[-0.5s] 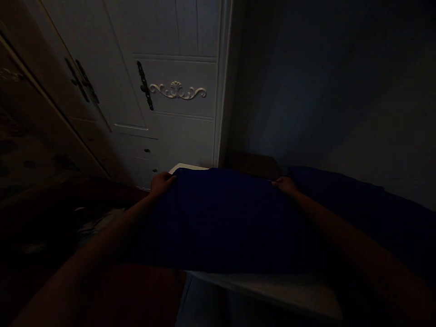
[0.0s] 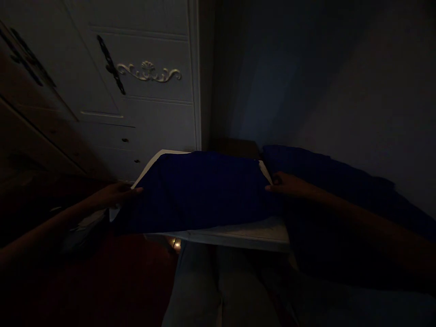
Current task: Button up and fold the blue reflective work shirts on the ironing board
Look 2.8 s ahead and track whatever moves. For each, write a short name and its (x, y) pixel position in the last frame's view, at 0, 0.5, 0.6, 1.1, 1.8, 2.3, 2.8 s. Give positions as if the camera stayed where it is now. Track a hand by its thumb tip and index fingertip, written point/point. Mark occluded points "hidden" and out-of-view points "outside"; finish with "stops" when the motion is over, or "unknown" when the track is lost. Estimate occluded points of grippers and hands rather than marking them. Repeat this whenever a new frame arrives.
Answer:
blue reflective work shirt: (203, 191) (195, 195) (197, 196) (202, 192) (203, 201) (202, 202) (205, 206)
right hand: (265, 187)/(269, 180) (279, 213)/(286, 211) (285, 214)/(287, 213) (228, 224)/(224, 201) (235, 226)/(232, 206) (235, 230)/(231, 209) (221, 266)/(213, 243)

